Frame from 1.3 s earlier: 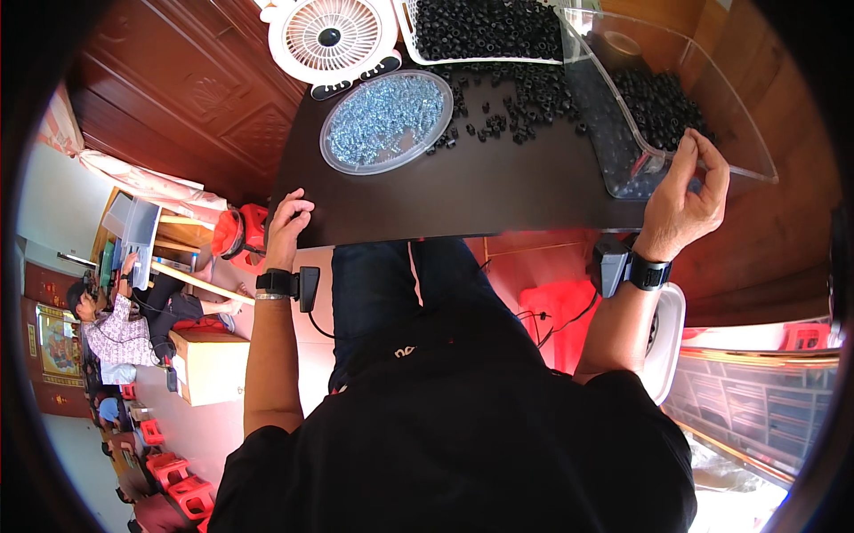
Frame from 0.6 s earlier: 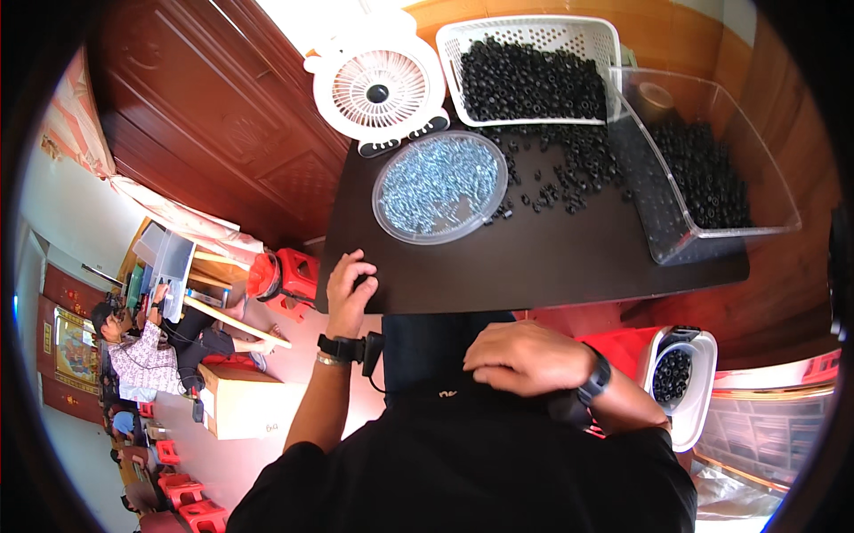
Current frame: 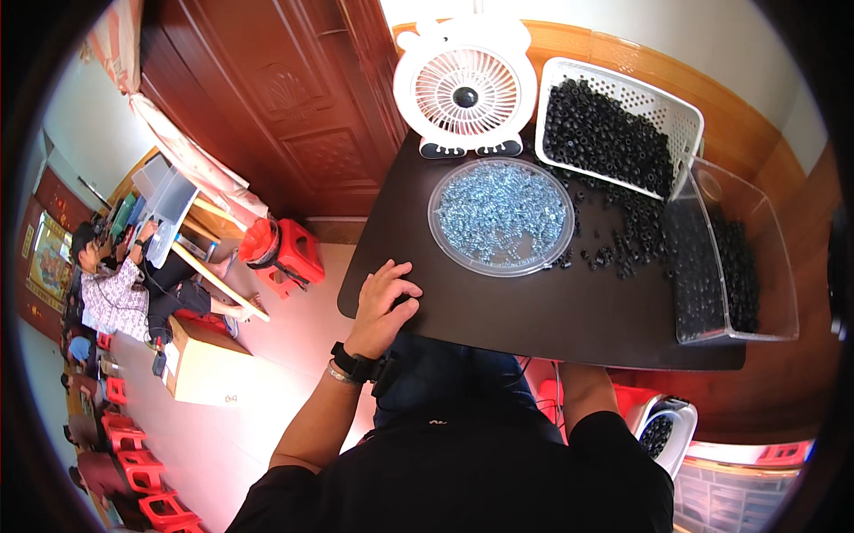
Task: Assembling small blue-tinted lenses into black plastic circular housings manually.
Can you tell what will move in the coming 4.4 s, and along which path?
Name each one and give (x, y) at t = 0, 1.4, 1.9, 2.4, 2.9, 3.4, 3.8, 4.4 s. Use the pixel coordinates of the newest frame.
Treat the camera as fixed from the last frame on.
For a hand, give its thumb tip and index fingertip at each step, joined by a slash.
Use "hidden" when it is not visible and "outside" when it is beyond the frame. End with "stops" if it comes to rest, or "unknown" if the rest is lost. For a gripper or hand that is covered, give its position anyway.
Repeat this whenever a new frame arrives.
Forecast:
black plastic circular housing: hidden hidden hidden hidden hidden (527, 212) (499, 220) (498, 211)
left hand: (411, 306)/(417, 296) (535, 107)/(560, 109) (473, 173)/(484, 184) (471, 189)/(481, 198) (484, 199)/(493, 211) (498, 209)/(509, 225) (495, 210)/(507, 226) (487, 207)/(499, 214)
right hand: (524, 275)/(526, 268) (578, 381)/(581, 370) (624, 218)/(621, 210) (606, 212)/(608, 206) (587, 204)/(587, 194) (532, 220)/(532, 204) (509, 222)/(504, 209) (499, 222)/(502, 200)

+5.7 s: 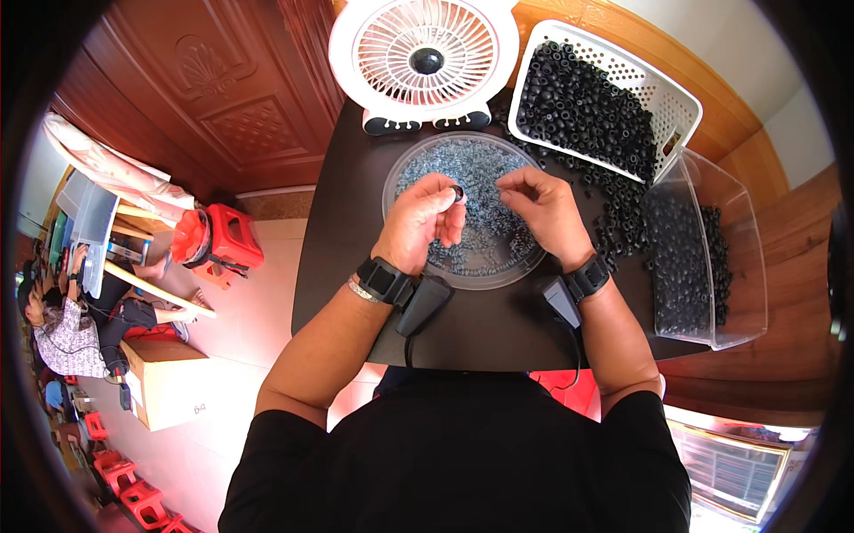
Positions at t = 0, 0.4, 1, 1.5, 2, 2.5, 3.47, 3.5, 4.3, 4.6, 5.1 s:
black plastic circular housing: (456, 193) (482, 216) (468, 200) (460, 195) (478, 212) (483, 219) (473, 208) (474, 209) (470, 203) (471, 212) (482, 214)
small blue-tinted lens: (500, 189) (482, 199) (477, 199) (477, 197) hidden hidden (485, 206) (484, 207) hidden hidden hidden
left hand: (450, 191)/(460, 200) (480, 220)/(486, 222) (458, 194)/(470, 203) (448, 190)/(463, 199) (474, 212)/(480, 212) (477, 218)/(481, 217) (470, 207)/(473, 216) (470, 208)/(473, 216) (460, 200)/(476, 208) (464, 209)/(474, 217) (476, 211)/(486, 221)
right hand: (505, 199)/(502, 188) (490, 205)/(485, 193) (479, 207)/(475, 201) (485, 201)/(489, 198) (493, 197)/(495, 200) (487, 203)/(493, 220) (492, 204)/(497, 221) (492, 205)/(497, 222) (472, 215)/(481, 204) (501, 214)/(498, 200) (567, 182)/(569, 175)

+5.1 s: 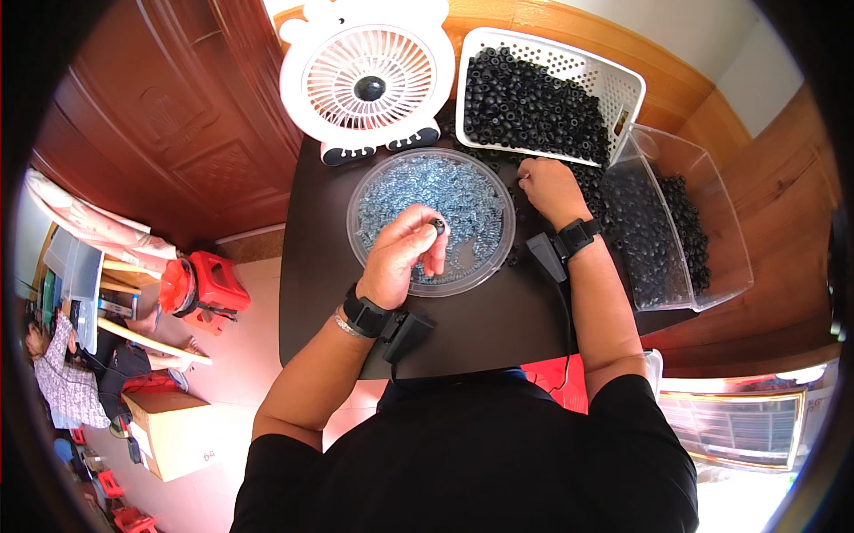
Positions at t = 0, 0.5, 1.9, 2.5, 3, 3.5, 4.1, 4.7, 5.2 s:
small black plastic insert: hidden hidden (441, 216) (442, 220) (439, 216) (436, 216) (430, 218) (433, 221) (424, 224)
left hand: (431, 225)/(443, 233) (434, 230)/(447, 235) (425, 224)/(438, 227) (429, 224)/(442, 232) (425, 224)/(439, 231) (422, 222)/(437, 228) (414, 219)/(431, 223) (420, 222)/(435, 228) (408, 221)/(428, 222)
right hand: (523, 182)/(525, 176) (520, 174)/(524, 171) (452, 214)/(446, 212) (452, 222)/(444, 215) (447, 218)/(440, 217) (445, 217)/(437, 214) (438, 229)/(434, 207) (443, 223)/(439, 211) (426, 237)/(428, 214)

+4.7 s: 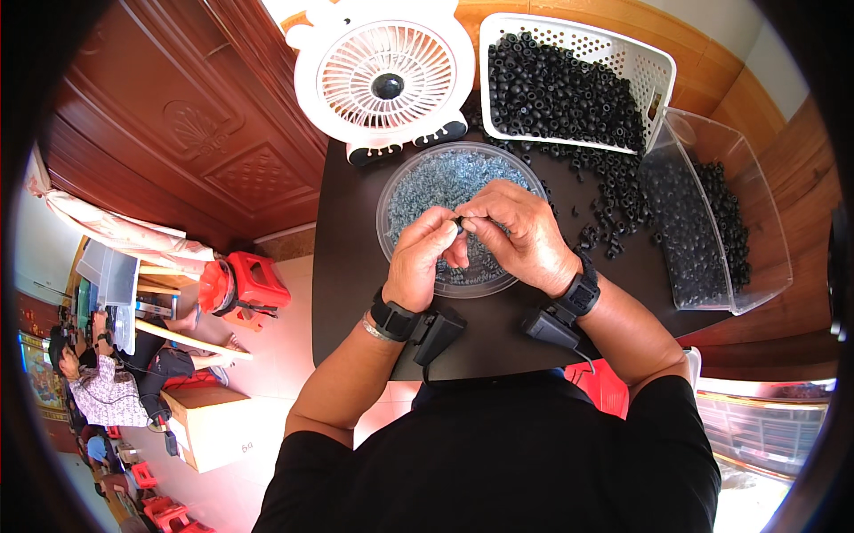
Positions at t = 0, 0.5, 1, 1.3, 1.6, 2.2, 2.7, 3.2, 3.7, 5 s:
left hand: (449, 223)/(466, 228) (437, 221)/(458, 221) (433, 222)/(457, 214) (433, 221)/(457, 210) (428, 220)/(452, 211) (443, 220)/(461, 233) (445, 218)/(466, 230) (444, 220)/(465, 225) (444, 220)/(459, 229) (437, 218)/(458, 219)
right hand: (472, 224)/(467, 212) (456, 238)/(456, 214) (452, 235)/(449, 215) (453, 238)/(448, 215) (452, 238)/(448, 214) (460, 242)/(463, 214) (464, 246)/(459, 215) (462, 243)/(458, 214) (462, 240)/(462, 210) (453, 239)/(455, 209)

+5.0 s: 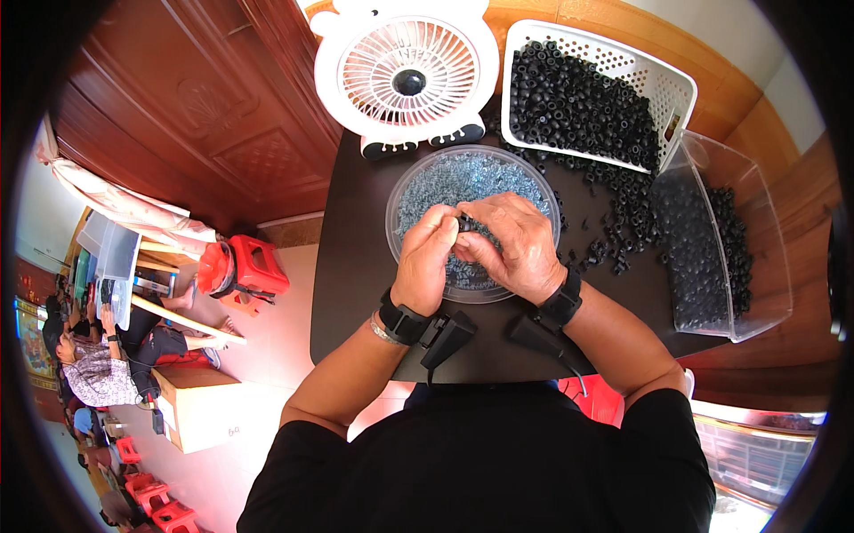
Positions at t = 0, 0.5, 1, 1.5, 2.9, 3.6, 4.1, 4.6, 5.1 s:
black plastic circular housing: (462, 223) (466, 223) (477, 237) hidden hidden hidden hidden hidden hidden
small black plastic insert: (466, 223) (471, 223) (482, 239) hidden hidden hidden hidden hidden hidden
black plastic circular housing: hidden hidden hidden hidden (502, 230) (476, 224) (459, 210) (448, 202) (474, 222)
left hand: (451, 219)/(471, 221) (456, 215)/(469, 223) (464, 226)/(483, 238) (480, 233)/(489, 249) (486, 232)/(497, 237) (465, 219)/(479, 227) (450, 209)/(463, 215) (441, 200)/(452, 209) (467, 221)/(478, 226)
right hand: (465, 240)/(470, 210) (469, 241)/(477, 207) (486, 255)/(489, 232) (775, 217)/(782, 211) (513, 238)/(501, 204) (483, 237)/(483, 214) (498, 223)/(496, 208) (499, 233)/(503, 230) (509, 198)/(500, 199)

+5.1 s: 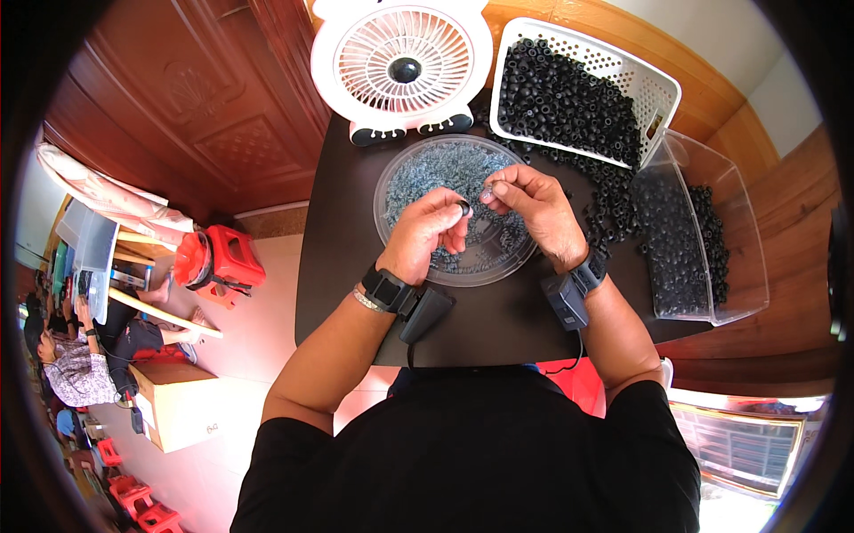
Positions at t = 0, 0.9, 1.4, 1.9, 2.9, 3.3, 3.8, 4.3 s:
black plastic circular housing: (463, 208) (467, 223) (480, 235) (456, 211) (480, 235) (471, 225) (466, 218) (476, 228)
small blue-tinted lens: (487, 192) (479, 199) (473, 205) (466, 211) (470, 206) stops
left hand: (456, 207)/(466, 213) (457, 219)/(471, 225) (476, 239)/(475, 238) (446, 204)/(459, 213) (477, 241)/(477, 236) (467, 221)/(475, 230) (461, 215)/(470, 222) (476, 235)/(475, 227)
right hand: (497, 186)/(488, 187) (483, 199)/(479, 224) (476, 206)/(478, 228) (473, 217)/(475, 221) (479, 205)/(484, 225) (478, 206)/(477, 212) (481, 209)/(478, 203) (480, 204)/(484, 217)

